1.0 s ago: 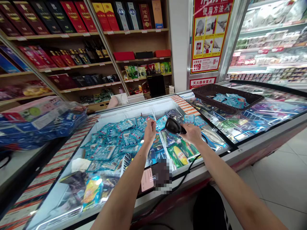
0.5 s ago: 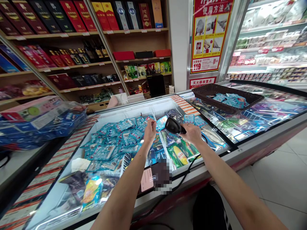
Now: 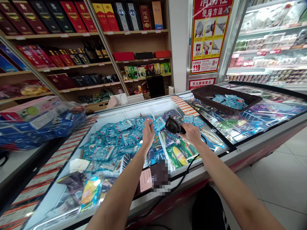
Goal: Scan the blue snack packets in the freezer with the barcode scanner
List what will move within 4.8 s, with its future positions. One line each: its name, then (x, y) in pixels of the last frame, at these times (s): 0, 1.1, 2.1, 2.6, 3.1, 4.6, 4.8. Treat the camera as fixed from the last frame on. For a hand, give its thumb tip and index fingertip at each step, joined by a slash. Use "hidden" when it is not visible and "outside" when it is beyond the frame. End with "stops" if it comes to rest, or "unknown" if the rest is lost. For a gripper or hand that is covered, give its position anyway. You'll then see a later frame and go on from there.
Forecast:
black barcode scanner: (175, 127) (179, 121) (178, 122) (174, 127) (174, 128) (176, 125) (177, 126)
left hand: (154, 125)/(153, 122) (146, 130)/(149, 128) (175, 134)/(167, 128) (158, 129)/(155, 125) (158, 129)/(155, 124) (141, 133)/(144, 125) (152, 140)/(157, 135)
right hand: (180, 132)/(180, 126) (184, 127)/(185, 122) (183, 128)/(184, 123) (180, 132)/(180, 126) (180, 132)/(179, 127) (182, 131)/(183, 126) (182, 132)/(183, 126)

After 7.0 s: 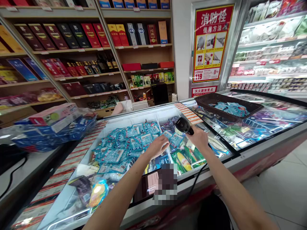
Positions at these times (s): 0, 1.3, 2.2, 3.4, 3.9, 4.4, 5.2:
black barcode scanner: (184, 126) (174, 135) (177, 133) (180, 130) (178, 132) (172, 140) (168, 139)
blue snack packet: (166, 136) (161, 132) (159, 133) hidden hidden hidden hidden
blue snack packet: (176, 140) (176, 140) (176, 140) (175, 142) (156, 136) stops
left hand: (170, 145)/(171, 145) (161, 137)/(159, 130) (160, 137)/(156, 130) (179, 146)/(173, 138) (158, 142)/(154, 133) stops
right hand: (187, 133)/(190, 129) (180, 140)/(179, 135) (183, 139)/(183, 134) (184, 136)/(186, 131) (183, 138)/(184, 133) (179, 145)/(178, 139) (175, 143)/(174, 138)

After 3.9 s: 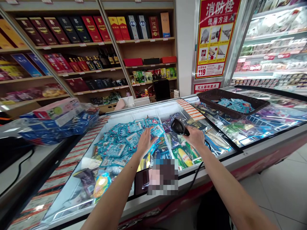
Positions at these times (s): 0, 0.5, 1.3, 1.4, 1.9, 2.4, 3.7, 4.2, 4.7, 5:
black barcode scanner: (179, 128) (173, 135) (169, 134) (168, 135) (169, 135) (169, 135) (172, 132) (169, 140) stops
left hand: (158, 137)/(154, 128) (158, 137)/(156, 127) (157, 137)/(156, 127) (157, 137)/(156, 128) (158, 137)/(156, 128) (158, 137)/(156, 128) (156, 136)/(154, 124) (154, 140)/(145, 121) (128, 138)/(139, 155) (114, 145)/(124, 169)
right hand: (184, 134)/(185, 129) (180, 140)/(179, 134) (176, 138)/(175, 134) (176, 139)/(174, 134) (176, 139)/(174, 134) (176, 139)/(175, 134) (175, 138)/(176, 125) (169, 134)/(170, 116) unknown

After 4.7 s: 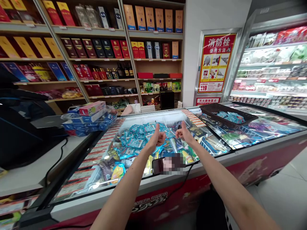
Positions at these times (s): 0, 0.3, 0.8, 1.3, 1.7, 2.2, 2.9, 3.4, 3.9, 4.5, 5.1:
left hand: (160, 127)/(164, 139) (151, 131)/(156, 146) (167, 160)/(162, 154) (167, 166)/(162, 155) (163, 161)/(161, 155) (160, 164)/(160, 156) (161, 165)/(162, 156) (161, 165)/(162, 157) (164, 167)/(163, 156) (161, 159)/(160, 154) (154, 161)/(156, 155)

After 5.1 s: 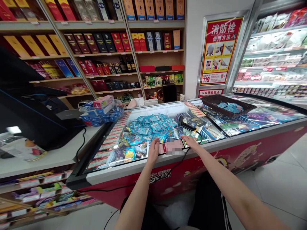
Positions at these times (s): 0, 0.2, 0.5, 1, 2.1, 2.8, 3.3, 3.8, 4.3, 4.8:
black barcode scanner: (184, 124) (184, 124) (184, 124) (184, 124) (184, 124) (184, 124) (184, 124) (184, 124) (181, 123) (157, 120)
left hand: (158, 143)/(159, 139) (158, 143)/(159, 138) (156, 142)/(157, 139) (154, 141)/(155, 139) (148, 132)/(140, 125) (147, 136)/(138, 128) unknown
right hand: (184, 138)/(180, 137) (184, 137)/(180, 137) (182, 137)/(178, 137) (181, 138)/(177, 138) (162, 124)/(164, 119) (153, 121)/(157, 118) (171, 108)/(169, 119) (176, 113)/(176, 123) (181, 128)/(184, 123) (155, 128)/(154, 123)

